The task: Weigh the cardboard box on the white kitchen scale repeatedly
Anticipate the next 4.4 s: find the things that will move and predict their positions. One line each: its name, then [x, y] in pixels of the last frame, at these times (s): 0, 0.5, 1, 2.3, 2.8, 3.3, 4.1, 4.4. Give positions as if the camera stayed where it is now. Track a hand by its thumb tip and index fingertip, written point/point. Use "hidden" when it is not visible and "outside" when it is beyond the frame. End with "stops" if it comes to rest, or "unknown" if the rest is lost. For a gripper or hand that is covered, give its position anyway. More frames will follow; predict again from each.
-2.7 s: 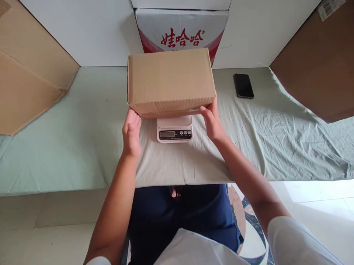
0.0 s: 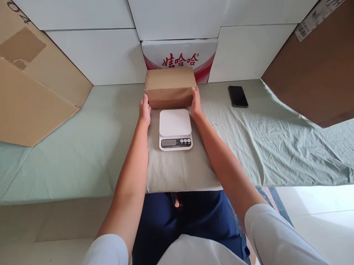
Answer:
small brown cardboard box: [170, 88] [171, 89] [173, 78] [173, 107] [173, 105] [171, 86] [172, 90] [172, 90]
left hand: [145, 93]/[152, 93] [130, 90]/[139, 87] [143, 81]/[151, 81] [133, 130]/[141, 113] [139, 129]/[149, 113] [137, 88]/[151, 87] [130, 93]/[140, 89] [140, 94]/[148, 91]

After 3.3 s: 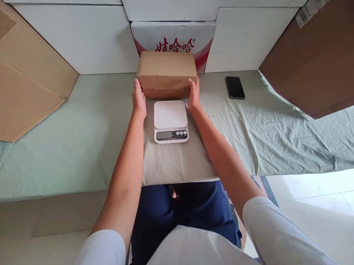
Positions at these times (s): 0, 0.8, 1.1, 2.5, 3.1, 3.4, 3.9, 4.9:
small brown cardboard box: [167, 74] [168, 78] [168, 79] [171, 98] [171, 99] [171, 90] [167, 75] [166, 79]
left hand: [129, 75]/[145, 76] [121, 81]/[133, 78] [132, 83]/[142, 79] [120, 125]/[125, 104] [134, 124]/[144, 107] [128, 113]/[143, 97] [131, 81]/[145, 78] [133, 85]/[147, 83]

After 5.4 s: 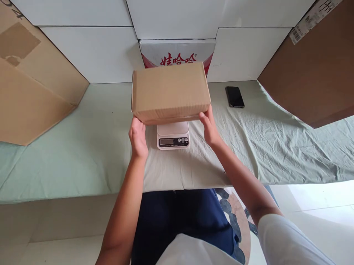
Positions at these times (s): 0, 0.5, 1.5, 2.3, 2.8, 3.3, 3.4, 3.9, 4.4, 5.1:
small brown cardboard box: [171, 93] [175, 108] [173, 107] [170, 83] [170, 89] [170, 89] [169, 87] [173, 103] [174, 107] [174, 91]
left hand: [131, 124]/[143, 106] [138, 134]/[149, 115] [138, 132]/[143, 114] [156, 97]/[151, 95] [156, 98]/[154, 96] [138, 93]/[150, 89] [136, 91]/[149, 87] [133, 131]/[148, 115] [134, 130]/[150, 115] [134, 111]/[149, 99]
right hand: [199, 111]/[199, 90] [200, 123]/[203, 104] [204, 121]/[203, 104] [191, 88]/[192, 77] [188, 91]/[190, 83] [190, 92]/[188, 83] [192, 89]/[189, 80] [201, 120]/[200, 100] [201, 123]/[201, 105] [202, 103]/[198, 91]

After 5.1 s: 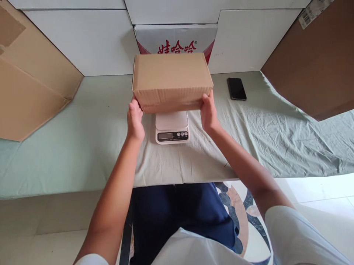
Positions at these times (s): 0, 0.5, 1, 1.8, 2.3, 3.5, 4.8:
small brown cardboard box: [173, 82] [173, 78] [171, 78] [171, 101] [173, 100] [170, 80] [172, 99]
left hand: [130, 103]/[146, 91] [138, 82]/[154, 81] [134, 81]/[149, 79] [132, 127]/[147, 111] [127, 124]/[140, 105] [131, 82]/[141, 78] [126, 122]/[146, 107]
right hand: [202, 95]/[197, 82] [196, 81]/[193, 74] [191, 83]/[190, 75] [199, 118]/[199, 98] [203, 114]/[203, 96] unknown

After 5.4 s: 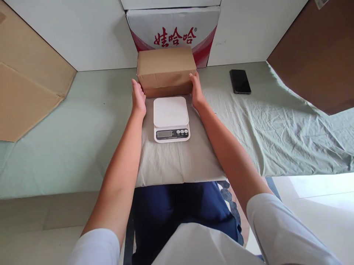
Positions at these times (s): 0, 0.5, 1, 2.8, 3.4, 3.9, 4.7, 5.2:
small brown cardboard box: [166, 71] [167, 73] [169, 71] [167, 74] [168, 88] [172, 93] [165, 76] [167, 75]
left hand: [126, 76]/[145, 74] [128, 75]/[145, 73] [113, 98]/[140, 84] [130, 76]/[147, 74] [115, 115]/[145, 105] [123, 112]/[141, 104] [130, 79]/[144, 81] [133, 80]/[146, 82]
right hand: [191, 72]/[187, 65] [193, 74]/[187, 69] [203, 95]/[200, 77] [195, 74]/[190, 67] [205, 102]/[199, 85] [207, 103]/[202, 87] [199, 73]/[186, 69] [203, 74]/[197, 70]

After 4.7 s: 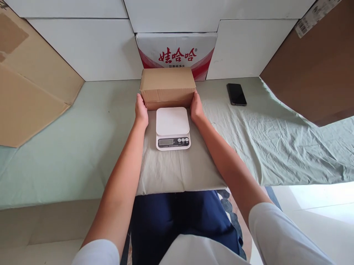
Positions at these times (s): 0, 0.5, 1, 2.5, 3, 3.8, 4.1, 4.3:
small brown cardboard box: [168, 88] [170, 87] [170, 83] [172, 107] stops
left hand: [136, 91]/[148, 92] [138, 92]/[150, 93] [139, 89]/[150, 90] [135, 125]/[147, 115] [135, 124]/[145, 113] [124, 127]/[142, 109] [127, 124]/[142, 111] [125, 125]/[142, 112]
right hand: [199, 87]/[187, 82] [202, 88]/[197, 84] [201, 81]/[188, 76] [205, 117]/[198, 103] [205, 117]/[199, 102] [215, 113]/[210, 102] [212, 112]/[205, 102] [210, 112]/[202, 102]

